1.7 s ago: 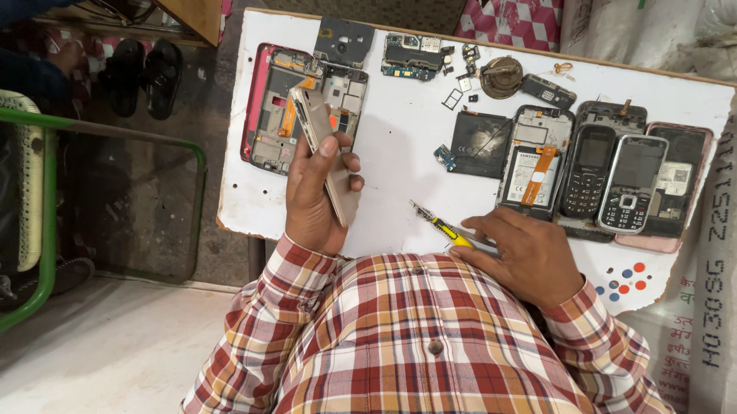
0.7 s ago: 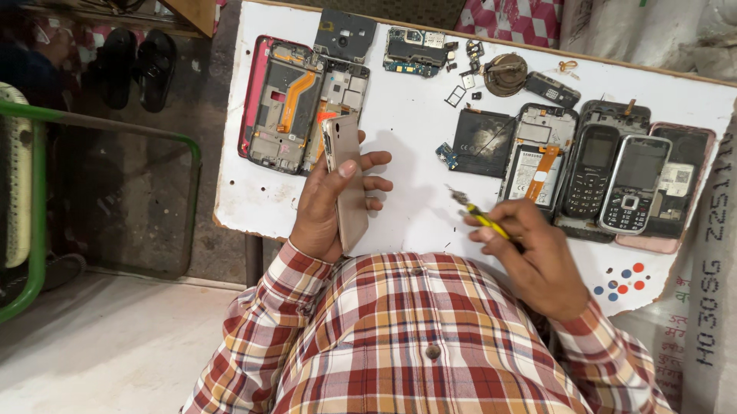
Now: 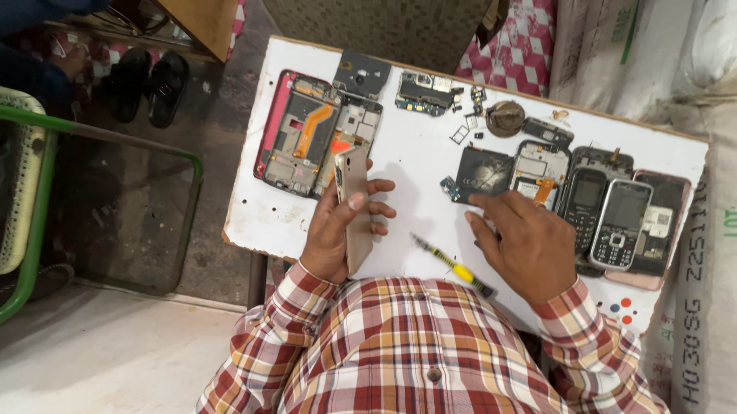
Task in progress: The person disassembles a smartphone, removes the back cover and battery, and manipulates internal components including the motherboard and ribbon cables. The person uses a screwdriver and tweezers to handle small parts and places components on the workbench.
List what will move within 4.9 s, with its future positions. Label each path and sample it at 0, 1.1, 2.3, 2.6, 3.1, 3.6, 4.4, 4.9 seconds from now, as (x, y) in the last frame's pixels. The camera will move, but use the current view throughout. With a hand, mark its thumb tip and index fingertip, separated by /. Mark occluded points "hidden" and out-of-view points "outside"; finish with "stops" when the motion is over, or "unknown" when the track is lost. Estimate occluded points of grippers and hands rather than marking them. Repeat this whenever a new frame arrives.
small blue circuit board: (451, 189) (443, 90) (450, 88) (450, 88) (457, 87) (462, 94) (462, 93) (468, 96)
right hand: (470, 217)/(476, 204) (457, 96)/(464, 92) (511, 74)/(520, 80) (522, 88)/(523, 82) (466, 96)/(457, 77) (480, 92)/(476, 82) (475, 96)/(476, 82) (486, 89)/(479, 76)

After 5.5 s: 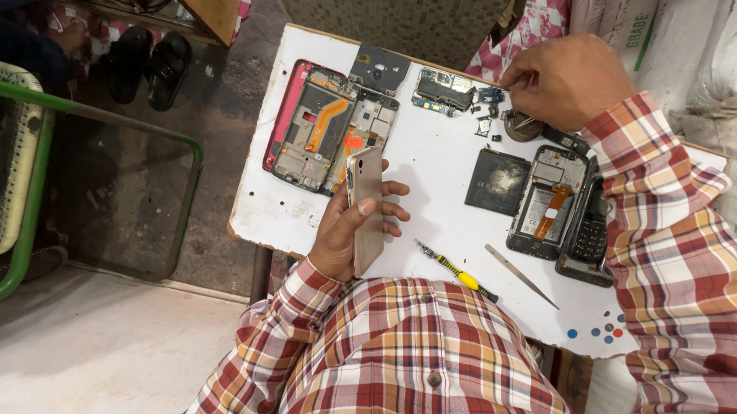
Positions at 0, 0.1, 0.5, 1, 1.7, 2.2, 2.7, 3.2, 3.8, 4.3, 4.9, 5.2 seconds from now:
right hand: (518, 89)/(511, 79) (514, 95)/(513, 81) (515, 91)/(519, 81) (518, 88)/(516, 85) (506, 80)/(505, 73) (501, 86)/(509, 79) (501, 84)/(513, 78) (495, 87)/(500, 77) (486, 100)/(494, 88) (495, 92)/(498, 83) (484, 120)/(486, 109) (485, 129)/(494, 114)

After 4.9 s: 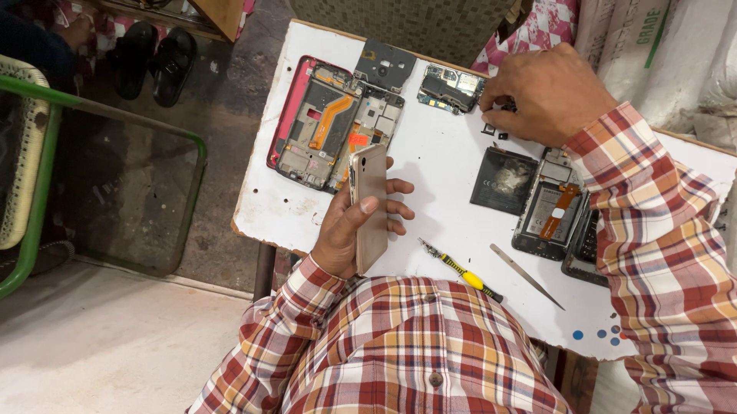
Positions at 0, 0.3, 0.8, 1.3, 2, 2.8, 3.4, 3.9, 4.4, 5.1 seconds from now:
gold smartphone body with orange ribbon cables: (365, 209) (365, 208) (366, 208) (366, 207) (362, 204) (374, 198) (388, 182) (408, 192) (414, 195) (389, 189)
gold phone back cover: (372, 209) (372, 208) (372, 208) (371, 207) (368, 204) (377, 198) (394, 182) (424, 191) (432, 192) (439, 175)
left hand: (371, 197)/(385, 160) (371, 197)/(385, 160) (373, 196)/(388, 159) (373, 196)/(387, 158) (354, 186)/(383, 155) (331, 164)/(406, 149) (396, 158)/(380, 139) (444, 194)/(393, 122) (427, 187)/(397, 134) (358, 161)/(387, 149)
right hand: (491, 115)/(493, 104) (492, 125)/(501, 110) (497, 115)/(499, 108) (484, 135)/(506, 115) (524, 96)/(530, 90) (445, 232)/(452, 210) (419, 255)/(413, 221) (429, 239)/(425, 200) (445, 232)/(457, 166) (465, 213)/(461, 177)

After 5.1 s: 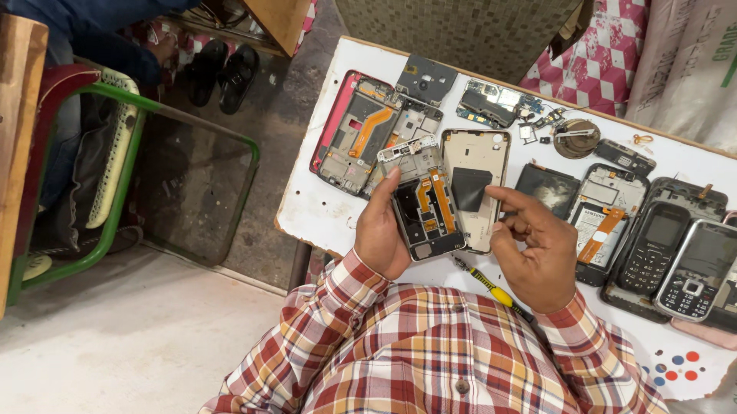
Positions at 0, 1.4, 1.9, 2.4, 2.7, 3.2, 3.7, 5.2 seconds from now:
gold smartphone body with orange ribbon cables: (421, 199) (432, 210) (430, 210) (428, 207) (428, 206) (421, 199) (421, 199) (450, 251)
gold phone back cover: (472, 187) (484, 202) (484, 205) (482, 202) (484, 202) (488, 193) (534, 170) (446, 127)
left hand: (394, 170)/(422, 161) (382, 177)/(440, 176) (378, 175)/(442, 177) (363, 175)/(442, 177) (361, 177)/(442, 179) (338, 178)/(433, 163) (337, 182)/(430, 160) (413, 282)/(481, 267)
right hand: (497, 226)/(493, 190) (475, 219)/(480, 193) (484, 218)/(485, 186) (498, 218)/(513, 160) (498, 218)/(515, 159) (511, 205)/(517, 164) (538, 195)/(560, 159) (465, 139)/(458, 116)

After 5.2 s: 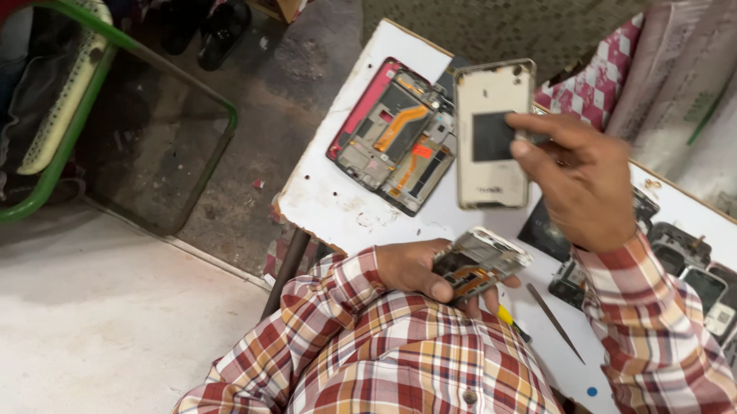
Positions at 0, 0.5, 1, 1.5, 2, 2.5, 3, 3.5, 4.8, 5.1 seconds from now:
gold smartphone body with orange ribbon cables: (478, 265) (482, 251) (483, 248) (488, 249) (468, 234) (480, 236) (480, 234) (481, 238) (470, 231) (472, 229)
gold phone back cover: (494, 135) (413, 81) (406, 88) (414, 148) stops
left hand: (444, 294)/(499, 283) (462, 298)/(503, 275) (474, 298)/(508, 276) (476, 299)/(511, 276) (422, 186)/(502, 219) (454, 195)/(508, 226) (452, 195)/(509, 224) (452, 196)/(512, 224) (440, 190)/(500, 214) (445, 193)/(497, 212)
right hand: (518, 151)/(513, 126) (435, 156)/(426, 131) (441, 128)/(408, 54) (470, 136)/(381, 102) (548, 232)/(561, 201) (517, 235)/(532, 192) (660, 191)/(673, 164) (599, 133)/(607, 160) (517, 236)/(521, 180) (507, 243)/(527, 181)

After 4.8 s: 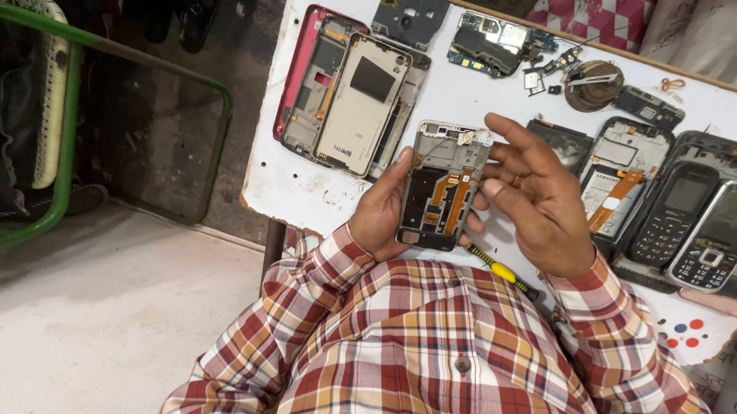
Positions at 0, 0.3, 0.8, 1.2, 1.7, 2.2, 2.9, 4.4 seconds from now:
gold smartphone body with orange ribbon cables: (443, 186) (448, 183) (435, 176) (423, 170) (427, 174) (425, 173) (441, 183) (428, 174)
left hand: (403, 145)/(476, 161) (410, 147)/(475, 159) (390, 140)/(463, 149) (376, 136)/(452, 140) (382, 148)/(457, 148) (377, 140)/(454, 147) (405, 183)/(461, 152) (379, 147)/(461, 149)
right hand: (494, 184)/(492, 117) (482, 195)/(497, 117) (473, 197)/(498, 120) (466, 207)/(464, 175) (446, 227)/(451, 209) (461, 217)/(468, 209) (431, 228)/(448, 207) (505, 212)/(504, 203)

